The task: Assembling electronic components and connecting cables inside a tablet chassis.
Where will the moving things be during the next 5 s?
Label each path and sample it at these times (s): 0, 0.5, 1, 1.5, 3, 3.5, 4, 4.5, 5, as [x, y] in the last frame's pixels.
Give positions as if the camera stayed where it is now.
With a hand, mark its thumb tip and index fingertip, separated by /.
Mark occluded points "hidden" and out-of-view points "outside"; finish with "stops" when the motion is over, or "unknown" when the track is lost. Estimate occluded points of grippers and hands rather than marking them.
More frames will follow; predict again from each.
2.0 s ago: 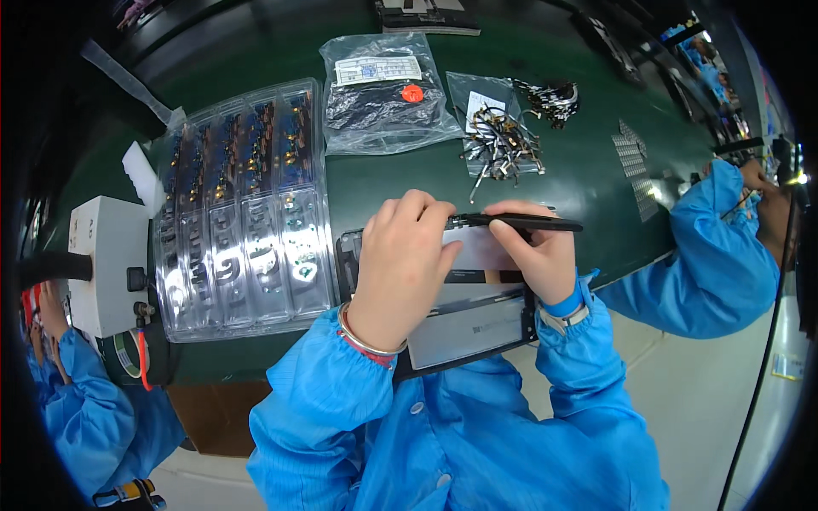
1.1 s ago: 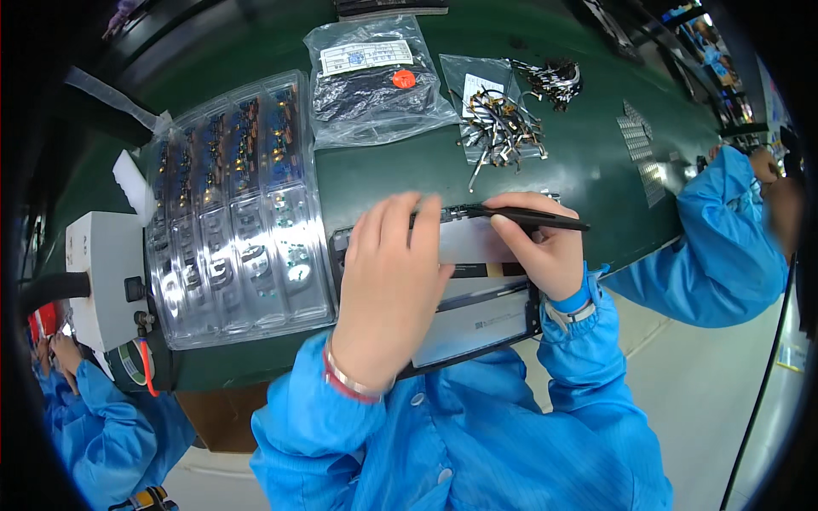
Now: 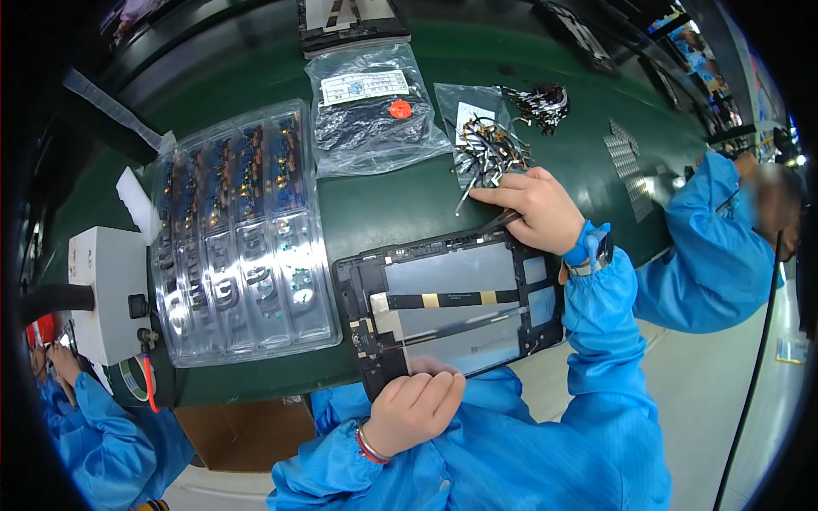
tablet with open chassis: [450, 307] [449, 294] [444, 276] [443, 283] stops
black tweezers: [501, 222] [581, 283] [556, 340] [521, 375] [425, 430] [462, 391] [458, 371] [480, 379] [498, 391]
black flex cable with small board: hidden hidden hidden hidden [390, 349] [391, 337] [393, 332] [410, 372] [407, 376]
left hand: [443, 386]/[456, 374] [442, 374]/[456, 359] [232, 274]/[228, 256] [169, 179]/[164, 173] [365, 403]/[371, 395] [238, 417]/[234, 416] [257, 440]/[252, 434] [379, 362]/[373, 336] [404, 375]/[398, 338]
right hand: [515, 214]/[477, 197] [563, 262]/[540, 241] [532, 313]/[508, 296] [494, 345]/[473, 336] [388, 405]/[381, 388] [405, 391]/[391, 369] [406, 382]/[398, 376] [420, 387]/[408, 362] [407, 385]/[402, 373]

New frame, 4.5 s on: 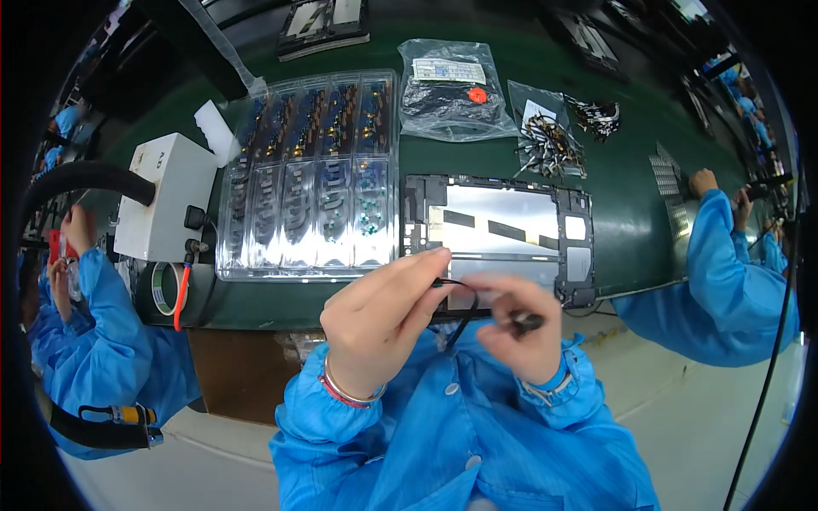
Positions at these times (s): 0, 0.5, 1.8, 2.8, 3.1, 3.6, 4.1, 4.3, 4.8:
black tweezers: [524, 323] [544, 323] [539, 336] [528, 229] [530, 232] [601, 229] [612, 209] [606, 201] [625, 196]
black flex cable with small board: [465, 296] [463, 297] [464, 302] [510, 188] [512, 188] [544, 203] [559, 204] [558, 200] [552, 202]
left hand: [436, 287]/[442, 251] [458, 301]/[466, 250] [278, 229]/[281, 224] [493, 214]/[496, 153] [492, 213]/[496, 151] [496, 216]/[522, 161] [494, 225]/[516, 182] [491, 230]/[510, 194] [483, 225]/[508, 196]
right hand: [467, 325]/[462, 295] [459, 312]/[461, 290] [468, 306]/[473, 292] [528, 209]/[520, 188] [526, 204]/[521, 190] [577, 203]/[572, 188] [589, 205]/[592, 201] [584, 198]/[582, 190] [583, 189]/[578, 175]

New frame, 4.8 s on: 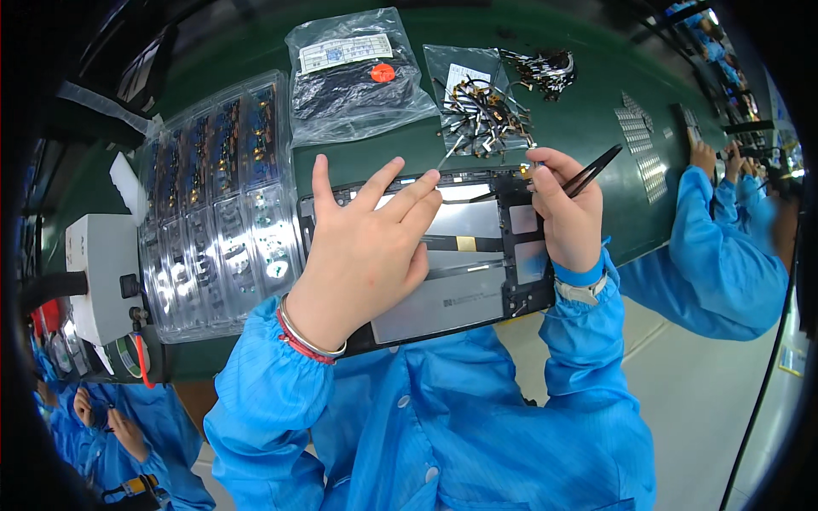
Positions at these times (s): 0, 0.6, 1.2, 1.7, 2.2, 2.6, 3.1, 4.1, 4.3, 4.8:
tablet with open chassis: [432, 258] [432, 258] [432, 258] [432, 258] [432, 258] [432, 258] [432, 258] [424, 265] [437, 279] [631, 353]
black tweezers: [588, 174] [595, 177] [598, 178] [602, 185] [571, 197] [560, 204] [559, 206] [463, 238] [474, 259] [567, 246]
black flex cable with small board: [492, 193] [494, 191] [495, 190] [499, 189] [501, 191] [503, 188] [513, 184] hidden hidden hidden
left hand: [407, 237]/[434, 196] [409, 233]/[434, 196] [415, 235]/[430, 198] [414, 232]/[435, 194] [407, 234]/[429, 202] [409, 232]/[424, 215] [429, 242]/[431, 235] [415, 368]/[438, 337] [423, 365]/[445, 340] [547, 403]/[593, 345]
right hand: [532, 170]/[524, 151] [538, 167]/[529, 146] [541, 167]/[533, 146] [549, 173]/[543, 150] [534, 190]/[542, 172] [534, 196]/[539, 172] [532, 192]/[537, 174] [485, 209]/[442, 180] [489, 227]/[450, 204] [623, 214]/[616, 153]

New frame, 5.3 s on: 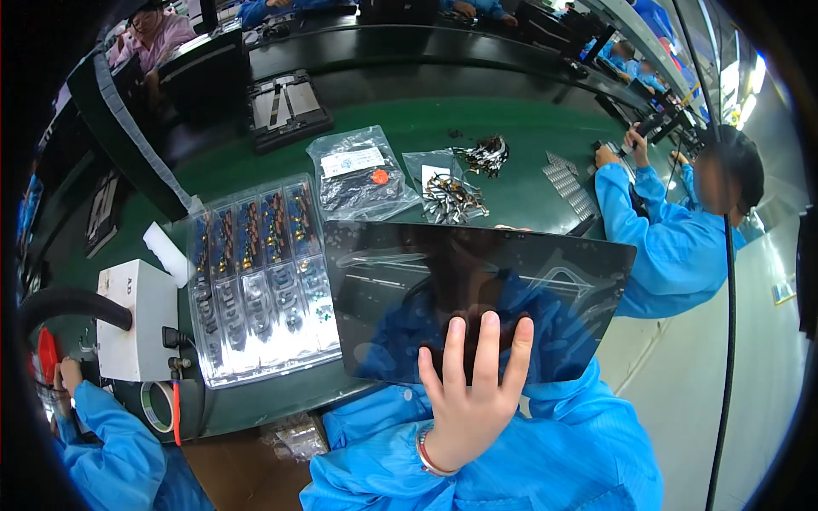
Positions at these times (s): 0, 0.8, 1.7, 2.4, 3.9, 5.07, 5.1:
tablet with open chassis: [476, 304] [431, 306] [471, 299] [380, 102] [332, 108] stops
tablet with open chassis: [288, 109] [288, 109] [288, 109] [288, 109] [221, 132] [436, 308] [436, 308]
black tweezers: [582, 227] [450, 268] hidden [447, 90] [525, 269] [523, 285] [522, 286]
left hand: [498, 351]/[518, 319] [464, 337]/[462, 314] [399, 393]/[383, 374] [365, 456]/[362, 441] [199, 150]/[202, 148] [421, 387]/[418, 341] [418, 386]/[414, 340]
right hand: [541, 163]/[526, 135] [471, 261]/[432, 242] [559, 296]/[551, 269] [427, 92]/[431, 101] [499, 271]/[488, 264] [519, 284]/[517, 272] [520, 283]/[517, 270]

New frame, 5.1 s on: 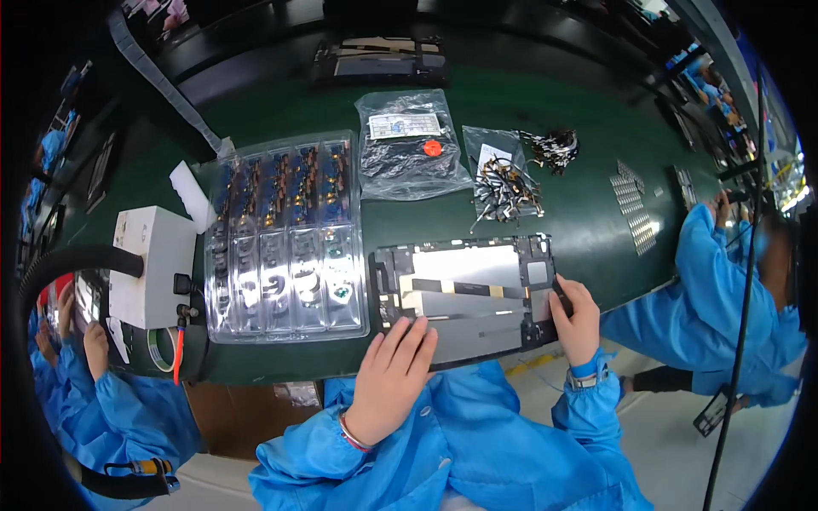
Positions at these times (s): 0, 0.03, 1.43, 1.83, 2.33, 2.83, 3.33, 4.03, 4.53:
black tweezers: [561, 296] [560, 297] [465, 177] [539, 203] [365, 388] [202, 442] [290, 446] [519, 235] [526, 243]
left hand: [428, 376]/[437, 332] [425, 375]/[433, 330] [443, 231]/[411, 203] [446, 226]/[416, 198] [259, 378]/[277, 343] [197, 467]/[181, 440] [201, 437]/[194, 405] [456, 266]/[462, 230] [452, 266]/[458, 218]
right hand: [558, 294]/[559, 280] [558, 294]/[559, 279] [439, 185]/[439, 172] [508, 211]/[505, 197] [353, 401]/[338, 397] [189, 454]/[194, 457] [276, 463]/[260, 460] [492, 239]/[490, 230] [493, 246]/[491, 236]

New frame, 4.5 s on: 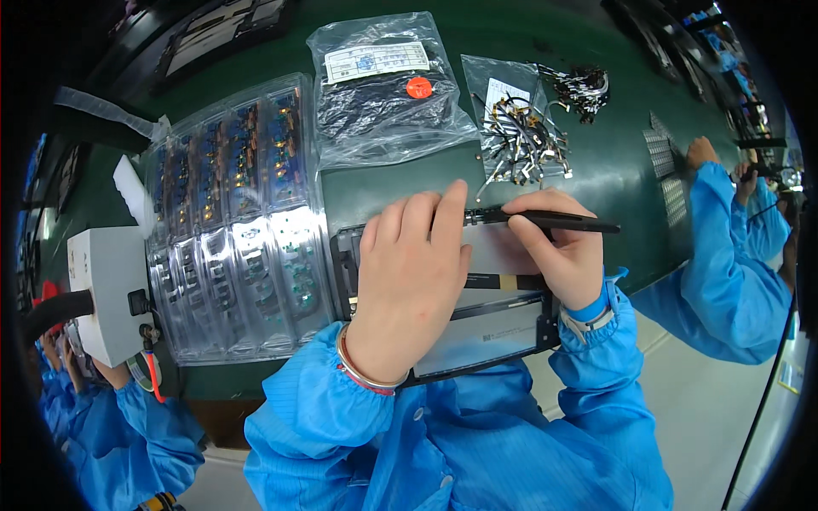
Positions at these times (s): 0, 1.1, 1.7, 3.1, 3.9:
tablet with open chassis: [458, 294] [466, 294] [464, 278] [462, 294] [462, 294]
black tweezers: [556, 221] [588, 223] [586, 358] [435, 393] [415, 425]
black flex cable with small board: hidden hidden hidden [360, 361] [332, 393]
left hand: [454, 249]/[462, 185] [442, 290]/[441, 220] [174, 271]/[167, 252] [356, 394]/[348, 388] [229, 441]/[224, 440]
right hand: [511, 222]/[508, 208] [553, 228]/[549, 217] [543, 339]/[542, 338] [373, 387]/[362, 372] [376, 421]/[359, 412]

